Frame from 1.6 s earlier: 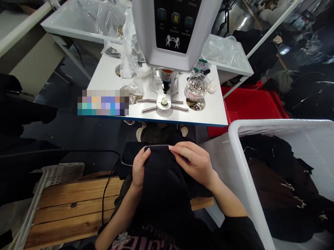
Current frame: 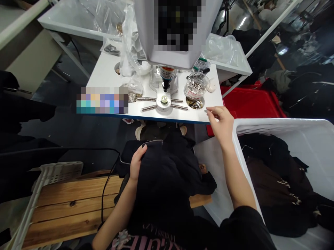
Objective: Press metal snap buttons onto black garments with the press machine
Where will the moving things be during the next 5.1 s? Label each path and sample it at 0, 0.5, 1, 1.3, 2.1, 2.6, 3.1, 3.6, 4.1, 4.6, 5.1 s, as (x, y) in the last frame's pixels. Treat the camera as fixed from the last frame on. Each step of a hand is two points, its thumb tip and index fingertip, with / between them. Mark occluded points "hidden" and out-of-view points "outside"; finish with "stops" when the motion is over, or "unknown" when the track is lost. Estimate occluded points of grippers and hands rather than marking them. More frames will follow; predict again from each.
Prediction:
black garment with light piping: (164, 174) (160, 173) (160, 171) (160, 155) (164, 134) (165, 139) (164, 140) (164, 120) (164, 113) (162, 110) (164, 107)
small white chalk piece: (207, 111) (214, 111) hidden hidden hidden hidden hidden hidden hidden hidden hidden
left hand: (148, 146)/(151, 148) (145, 154)/(147, 151) (146, 146)/(149, 144) (138, 124)/(140, 122) (160, 94)/(159, 102) (158, 94)/(158, 95) (156, 99)/(158, 100) (164, 98)/(163, 99) (167, 99)/(162, 106) (159, 105)/(161, 104) unknown
right hand: (210, 113)/(207, 110) (214, 109)/(213, 108) (168, 145)/(158, 145) (183, 126)/(176, 126) (170, 96)/(168, 100) (172, 98)/(171, 101) (173, 104)/(171, 107) (172, 99)/(170, 104) (173, 98)/(167, 95) (172, 100)/(166, 96) (170, 101)/(165, 94)

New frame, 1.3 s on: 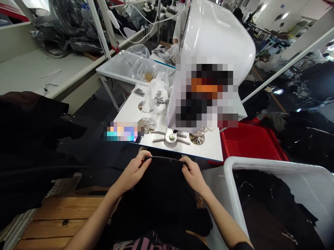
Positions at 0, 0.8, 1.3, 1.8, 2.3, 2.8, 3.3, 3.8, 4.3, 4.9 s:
black garment with light piping: (163, 189) (168, 168) (167, 171) (167, 172) (169, 153) (170, 147) (168, 144) (170, 143) (170, 145) (172, 175)
left hand: (151, 161)/(152, 158) (169, 135)/(167, 139) (168, 132)/(167, 132) (166, 135)/(167, 136) (171, 136)/(171, 136) (174, 137)/(169, 141) (167, 140)/(168, 138) unknown
right hand: (184, 165)/(178, 164) (176, 136)/(175, 138) (177, 136)/(176, 137) (177, 139)/(176, 141) (178, 135)/(175, 138) (178, 136)/(174, 133) (178, 137)/(174, 134) (176, 138)/(173, 132) (177, 137)/(174, 134) (178, 136)/(175, 135)

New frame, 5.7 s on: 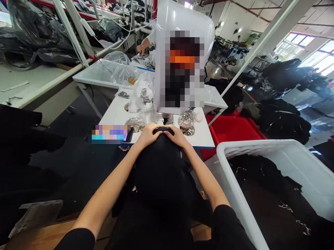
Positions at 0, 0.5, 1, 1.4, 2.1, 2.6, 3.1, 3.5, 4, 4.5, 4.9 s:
black garment with light piping: (163, 177) (163, 179) (165, 180) (164, 180) (164, 195) (165, 192) (171, 180) (164, 187) (165, 231) (157, 201) (161, 204)
left hand: (162, 132)/(163, 127) (162, 131)/(163, 128) (162, 132)/(163, 128) (161, 132)/(160, 128) (145, 179)/(148, 181) (147, 174)/(150, 176) (152, 185)/(159, 171) (127, 189)/(129, 181) unknown
right hand: (165, 131)/(163, 128) (165, 132)/(164, 128) (165, 132)/(164, 128) (166, 132)/(169, 131) (185, 180)/(181, 184) (184, 175)/(179, 178) (158, 198)/(153, 199) (182, 185)/(187, 166) (156, 214)/(149, 198) (162, 203)/(157, 192) (188, 221)/(183, 225)

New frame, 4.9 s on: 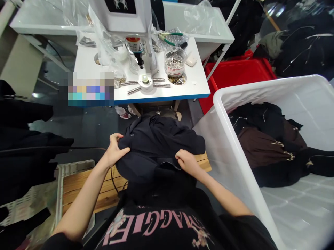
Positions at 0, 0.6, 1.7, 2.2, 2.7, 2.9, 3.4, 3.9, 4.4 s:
black garment with light piping: (157, 147) (151, 143) (153, 148) (156, 147) (154, 144) (149, 144) (170, 143) (160, 135) (166, 150)
left hand: (130, 148)/(122, 136) (115, 143)/(121, 133) (141, 148)/(139, 135) (198, 163)/(191, 142) unknown
right hand: (182, 157)/(178, 159) (187, 152)/(176, 149) unknown

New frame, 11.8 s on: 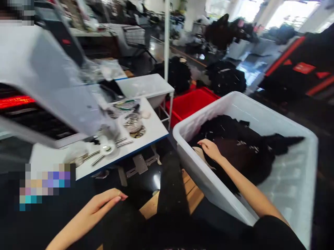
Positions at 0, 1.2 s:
left hand: (120, 198)/(125, 203) (196, 148)/(193, 150)

